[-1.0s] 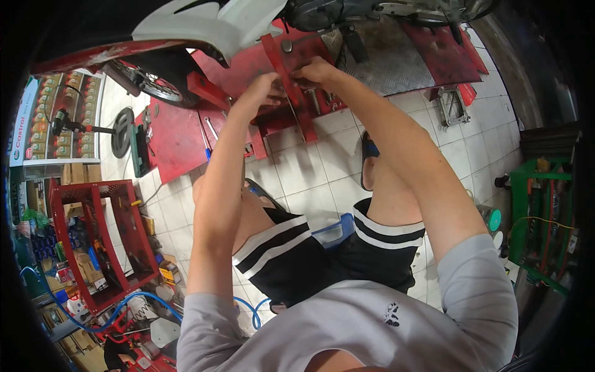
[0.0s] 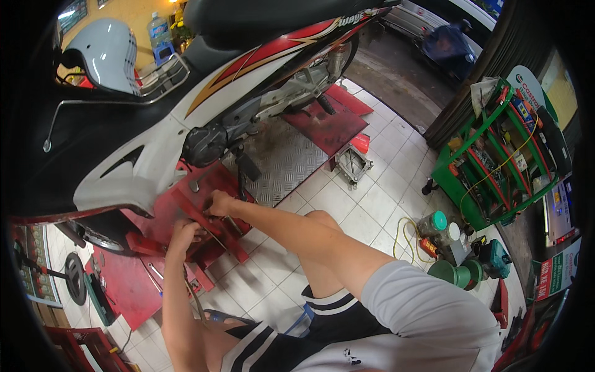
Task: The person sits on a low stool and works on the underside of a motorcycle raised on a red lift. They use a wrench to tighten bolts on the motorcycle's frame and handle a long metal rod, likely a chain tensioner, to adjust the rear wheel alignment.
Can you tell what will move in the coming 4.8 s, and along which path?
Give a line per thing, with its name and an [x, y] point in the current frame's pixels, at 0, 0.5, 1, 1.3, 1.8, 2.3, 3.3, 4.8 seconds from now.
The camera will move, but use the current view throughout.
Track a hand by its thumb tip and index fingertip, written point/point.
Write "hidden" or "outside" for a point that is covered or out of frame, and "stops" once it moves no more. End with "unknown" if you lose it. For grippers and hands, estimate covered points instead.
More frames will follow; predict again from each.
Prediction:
left hand: [199, 223]/[205, 223] [196, 224]/[202, 223] [198, 219]/[201, 220] [202, 210]/[203, 217] [195, 221]/[202, 222] stops
right hand: [206, 214]/[207, 211] [203, 215]/[204, 208] [203, 214]/[203, 207] [205, 209]/[210, 201] [207, 210]/[206, 206] [203, 202]/[208, 205] [201, 190]/[208, 210] [205, 207]/[201, 203]

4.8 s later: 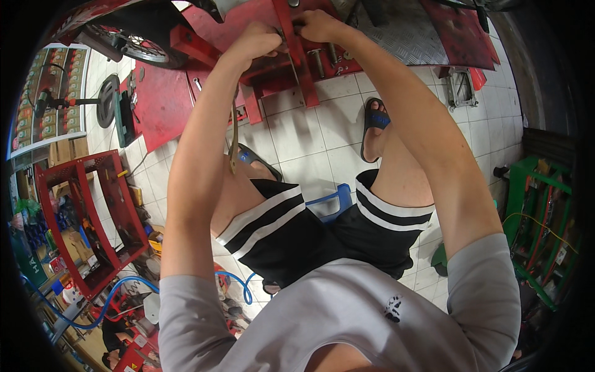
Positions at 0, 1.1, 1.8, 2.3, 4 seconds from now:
long thin metal rod: [293, 67] [235, 112] hidden hidden hidden
left hand: [278, 42]/[288, 42] [207, 46]/[218, 61] [230, 62]/[228, 72] [273, 45]/[272, 41] [301, 32]/[303, 36]
right hand: [295, 29]/[291, 24] [302, 64]/[302, 67] [305, 82]/[306, 88] [291, 78]/[292, 77] [304, 73]/[300, 70]

